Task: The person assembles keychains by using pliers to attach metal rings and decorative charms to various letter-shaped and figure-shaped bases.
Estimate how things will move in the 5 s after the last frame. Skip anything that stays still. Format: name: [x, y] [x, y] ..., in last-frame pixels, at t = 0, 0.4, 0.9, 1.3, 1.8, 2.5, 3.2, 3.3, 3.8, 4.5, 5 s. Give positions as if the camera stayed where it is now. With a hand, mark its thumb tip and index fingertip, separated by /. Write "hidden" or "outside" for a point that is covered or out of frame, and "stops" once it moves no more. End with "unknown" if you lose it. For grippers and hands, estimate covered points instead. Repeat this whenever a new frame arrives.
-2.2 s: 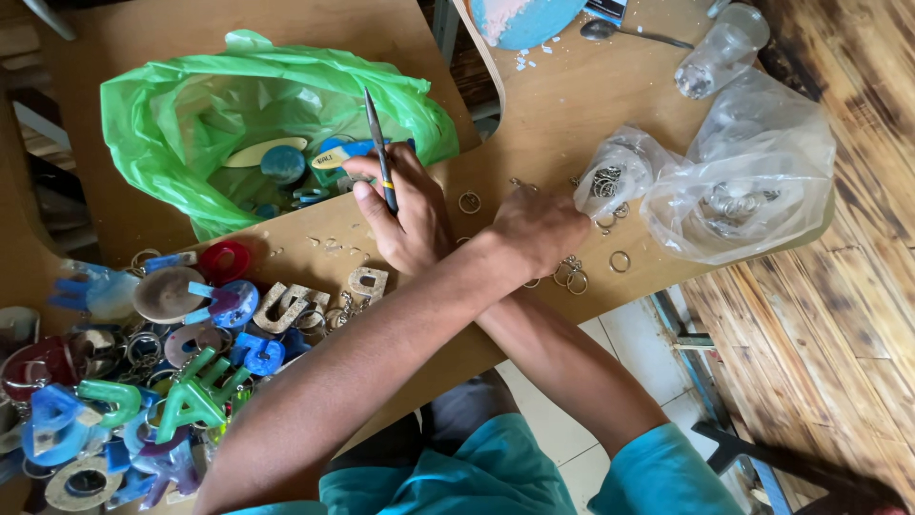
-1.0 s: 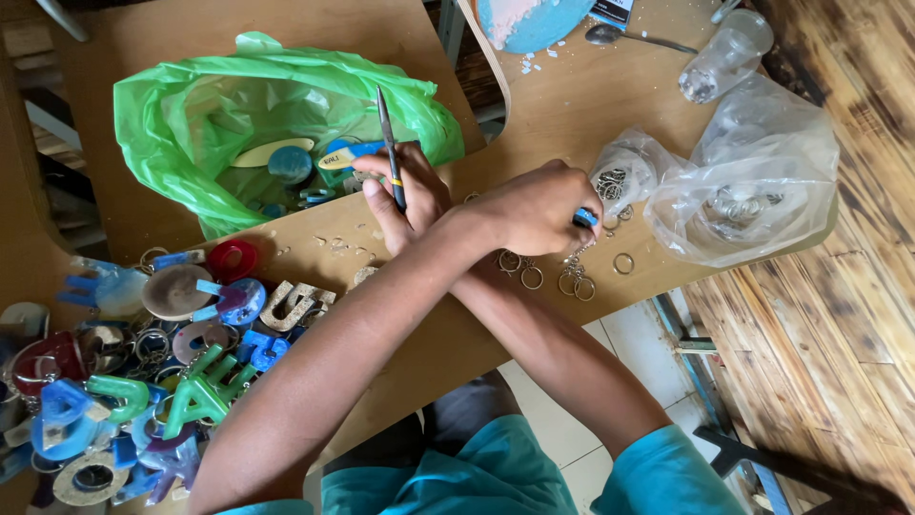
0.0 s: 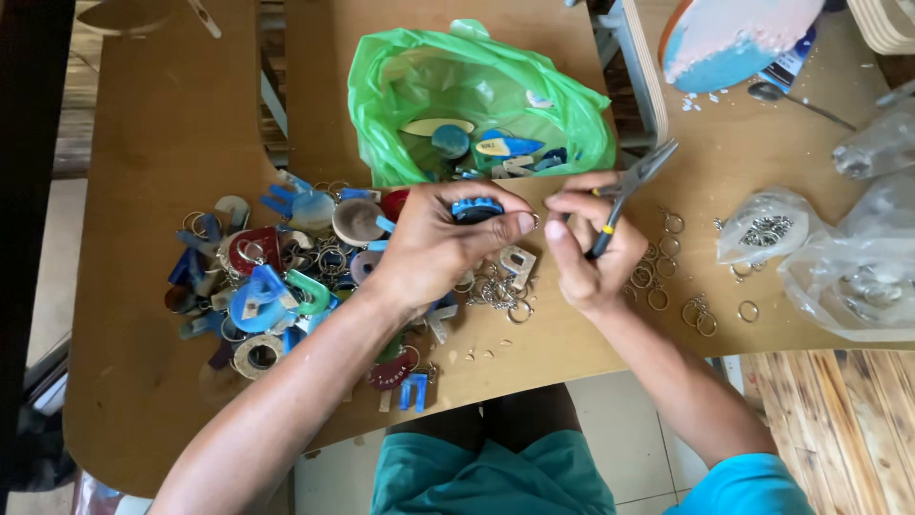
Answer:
needle-nose pliers with black and yellow handles: [623, 193] [611, 193] [593, 182] [582, 190] [577, 198] [564, 246] [584, 210] [581, 209] [520, 219] [521, 228] [527, 239]
round scalloped blue and yellow charm: [478, 209] [479, 208] [478, 213] [463, 198] [470, 202] [465, 214] [479, 228] [477, 231] [441, 186] [439, 193] [447, 208]
metal key ring with short chain: [536, 217] [533, 213] [526, 222] [515, 205] [518, 213] [503, 246] [518, 231] [516, 233] [484, 186] [482, 195] [487, 219]
left hand: [534, 220]/[533, 210] [532, 214]/[531, 202] [518, 228]/[521, 216] [507, 209]/[508, 200] [511, 216]/[512, 206] [500, 233]/[489, 249] [512, 236]/[513, 224] [509, 237]/[509, 228] [464, 189]/[477, 191] [461, 191]/[468, 197] [466, 214]/[471, 217]
right hand: [554, 222]/[554, 203] [542, 220]/[546, 214] [531, 227]/[537, 221] [548, 210]/[533, 191] [519, 229]/[525, 208] [513, 235]/[512, 238] [522, 231]/[528, 227] [520, 234]/[525, 229] [514, 224]/[491, 205] [524, 234]/[507, 231] [533, 235]/[539, 245]

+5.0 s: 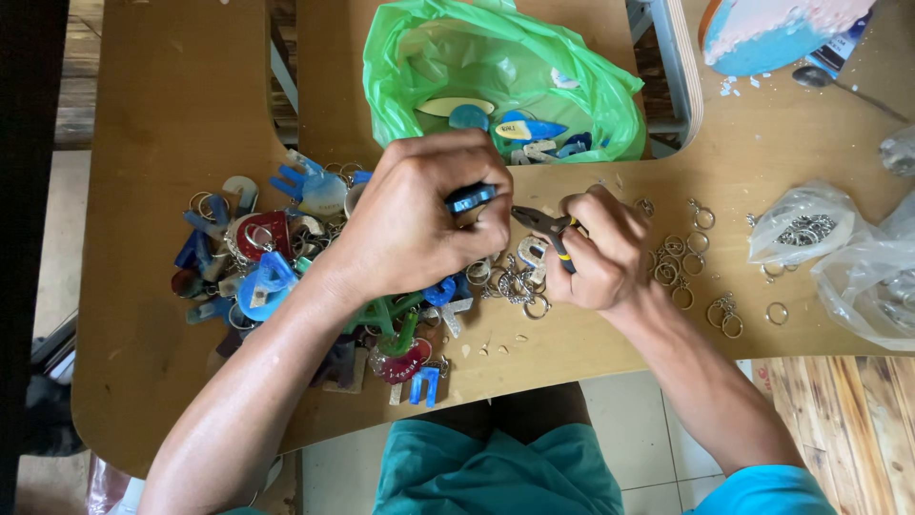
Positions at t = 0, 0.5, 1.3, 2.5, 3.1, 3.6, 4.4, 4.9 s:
needle-nose pliers with black and yellow handles: [552, 232] [554, 258] [558, 258] [581, 209] [563, 224] [560, 222] [574, 225] [555, 232]
round scalloped blue and yellow charm: [472, 199] [496, 227] [504, 220] [539, 183] [517, 229] [525, 240] [545, 258] [532, 294]
metal key ring with short chain: [512, 210] [517, 261] [527, 258] [556, 172] [519, 207] [522, 215] [543, 230] [533, 257]
left hand: [492, 206]/[497, 209] [468, 247]/[509, 223] [466, 229]/[511, 212] [473, 208]/[514, 169] [503, 205]/[504, 211] [509, 207]/[518, 213] [530, 227]/[541, 227] [521, 259]/[527, 261]
right hand: [558, 227]/[565, 238] [554, 250]/[564, 259] [553, 254]/[563, 259] [578, 218]/[551, 224] [577, 220]/[594, 241] [556, 219]/[558, 202] [559, 226]/[534, 190] [553, 233]/[563, 138]

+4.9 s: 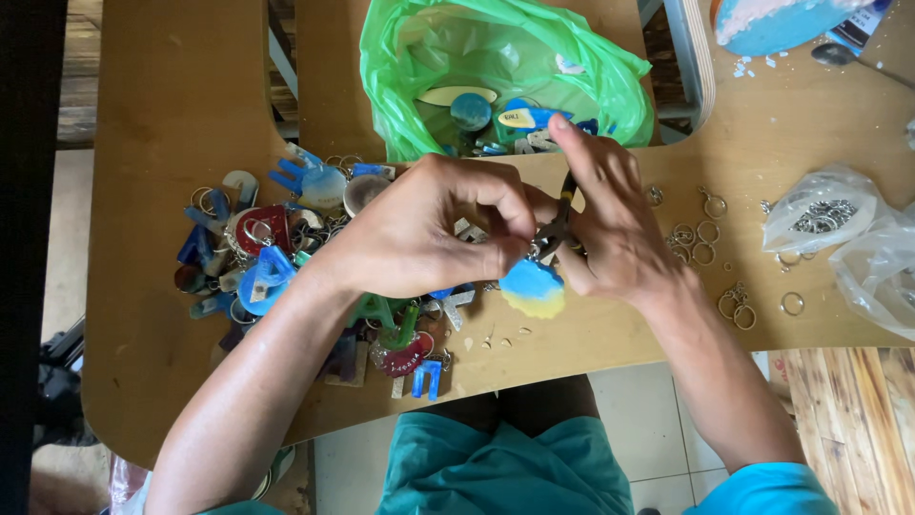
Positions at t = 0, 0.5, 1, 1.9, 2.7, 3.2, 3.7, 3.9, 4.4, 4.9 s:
needle-nose pliers with black and yellow handles: [558, 223] [556, 226] [554, 226] [586, 186] [704, 114] [721, 105] [692, 115] [649, 140] [613, 144] [548, 119]
round scalloped blue and yellow charm: [532, 288] [528, 283] [529, 280] [278, 267] [281, 261] stops
purple and blue letter charm: hidden hidden hidden hidden hidden hidden hidden hidden [564, 91] outside
left hand: [520, 252]/[526, 253] [523, 249]/[524, 250] [512, 246]/[518, 253] [256, 249]/[254, 238] [501, 126]/[499, 117] [552, 71]/[564, 67] [581, 78]/[556, 65] [573, 74]/[558, 74] [544, 95]/[548, 71] outside
right hand: [556, 223]/[564, 125] [548, 225]/[541, 212] [542, 227]/[523, 190] [555, 199]/[531, 156] [642, 141]/[653, 91] [656, 136]/[667, 82] [632, 137]/[635, 89] [610, 149]/[606, 103] [585, 161]/[579, 117] [537, 165]/[534, 137]

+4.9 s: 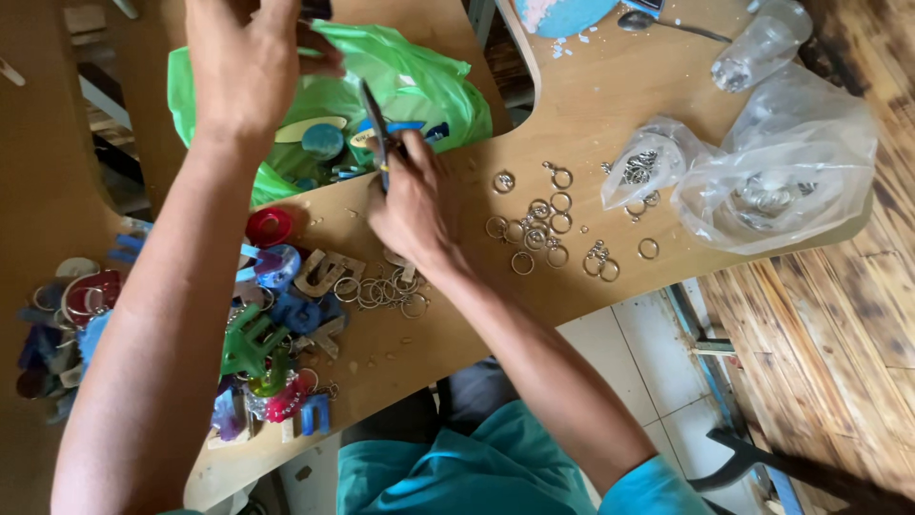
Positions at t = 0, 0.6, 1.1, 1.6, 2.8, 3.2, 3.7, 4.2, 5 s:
needle-nose pliers with black and yellow handles: [379, 134] [361, 144] [365, 145] [365, 143] [369, 141] [378, 144] [432, 151] [396, 220] [405, 227]
purple and blue letter charm: [315, 17] hidden hidden hidden hidden [538, 234] [301, 212] [272, 207] [305, 228]
metal key ring with short chain: hidden hidden hidden hidden hidden [551, 260] [365, 211] [319, 188] [349, 205]
left hand: outside/[297, 8] [574, 202]/[560, 191] [542, 243]/[552, 232] [532, 230]/[551, 225] [546, 247]/[551, 238] [555, 255]/[566, 247] [365, 210]/[358, 184] [325, 192]/[311, 171] [329, 211]/[329, 207]
right hand: [384, 179]/[371, 154] [367, 181]/[358, 158] [368, 183]/[355, 160] [366, 183]/[356, 158] [366, 182]/[356, 156] [368, 178]/[356, 154] [388, 179]/[368, 166] [400, 241]/[360, 216] [421, 240]/[404, 253]

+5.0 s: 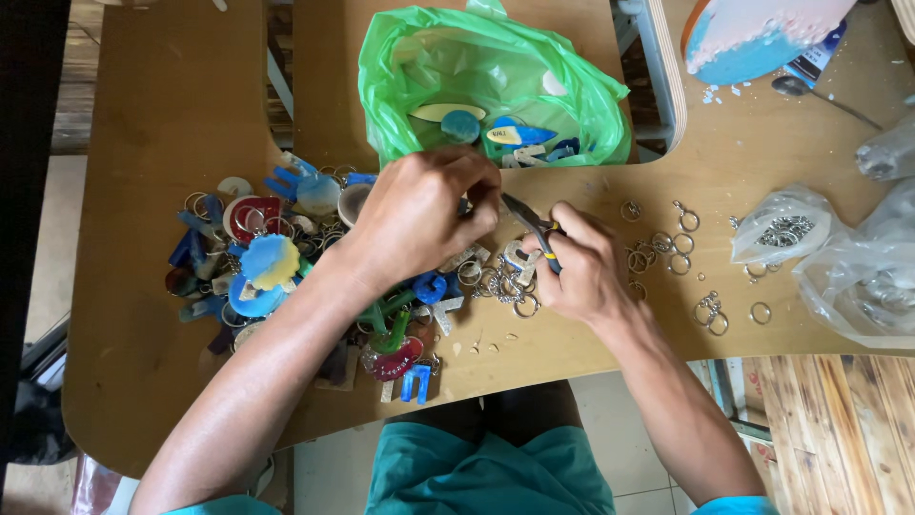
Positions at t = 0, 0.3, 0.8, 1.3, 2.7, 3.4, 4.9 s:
needle-nose pliers with black and yellow handles: [536, 229] [536, 229] [545, 256] [541, 267] [548, 240] [552, 253] [543, 247]
purple and blue letter charm: [466, 206] [466, 203] [452, 228] [496, 232] [527, 245] [533, 257] [512, 281]
metal key ring with short chain: [500, 195] [505, 203] [497, 213] [505, 249] [524, 217] [531, 232] [526, 251]
left hand: [495, 196]/[493, 192] [499, 201]/[499, 200] [465, 217]/[493, 200] [494, 235]/[515, 219] [513, 221]/[519, 215] [529, 234]/[533, 230] [512, 257]/[516, 255]
right hand: [547, 245]/[529, 254] [552, 241]/[536, 249] [553, 256]/[530, 271] [539, 268]/[525, 284] [550, 241]/[540, 244] [553, 257]/[553, 272] [537, 249]/[513, 216]

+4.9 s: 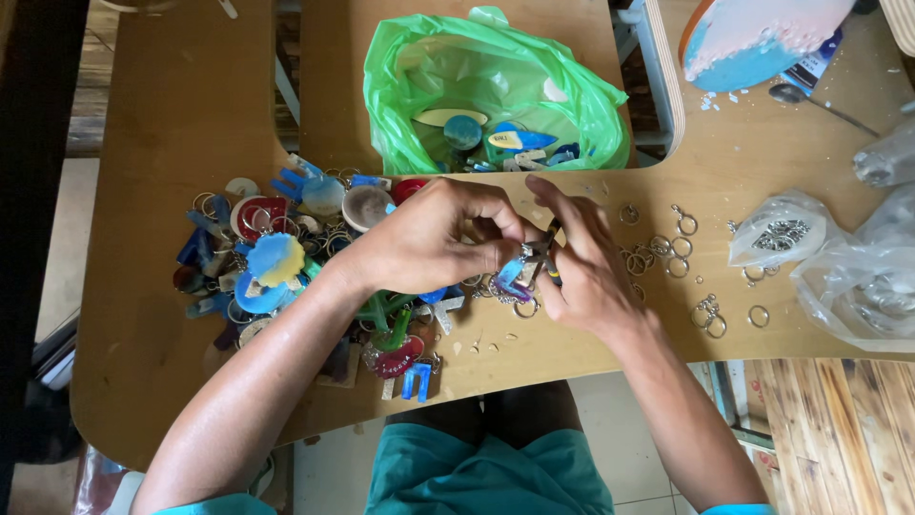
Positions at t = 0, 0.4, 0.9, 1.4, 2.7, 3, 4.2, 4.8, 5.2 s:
needle-nose pliers with black and yellow handles: [543, 248] [546, 254] [573, 235] [612, 204] [625, 200] [624, 198] hidden [509, 191] [514, 204]
purple and blue letter charm: [512, 280] [515, 282] [362, 265] hidden hidden hidden hidden hidden hidden
metal key ring with short chain: [526, 250] [523, 255] [365, 236] hidden hidden hidden hidden hidden hidden
small light blue charm: hidden hidden hidden hidden hidden hidden [743, 193] [682, 222] [819, 293]
left hand: [512, 256]/[516, 254] [507, 257]/[516, 258] [341, 248]/[354, 250] [273, 250]/[273, 260] [519, 160]/[518, 151] [523, 138]/[525, 135] [697, 204]/[736, 194] [674, 227]/[671, 211] [795, 286]/[808, 297]
right hand: [537, 249]/[514, 217] [543, 256]/[525, 243] [560, 248]/[530, 201] [585, 233]/[569, 179] [580, 219]/[582, 177] [579, 218]/[580, 175] [537, 232]/[540, 219] [519, 227]/[530, 226] [506, 227]/[516, 233]

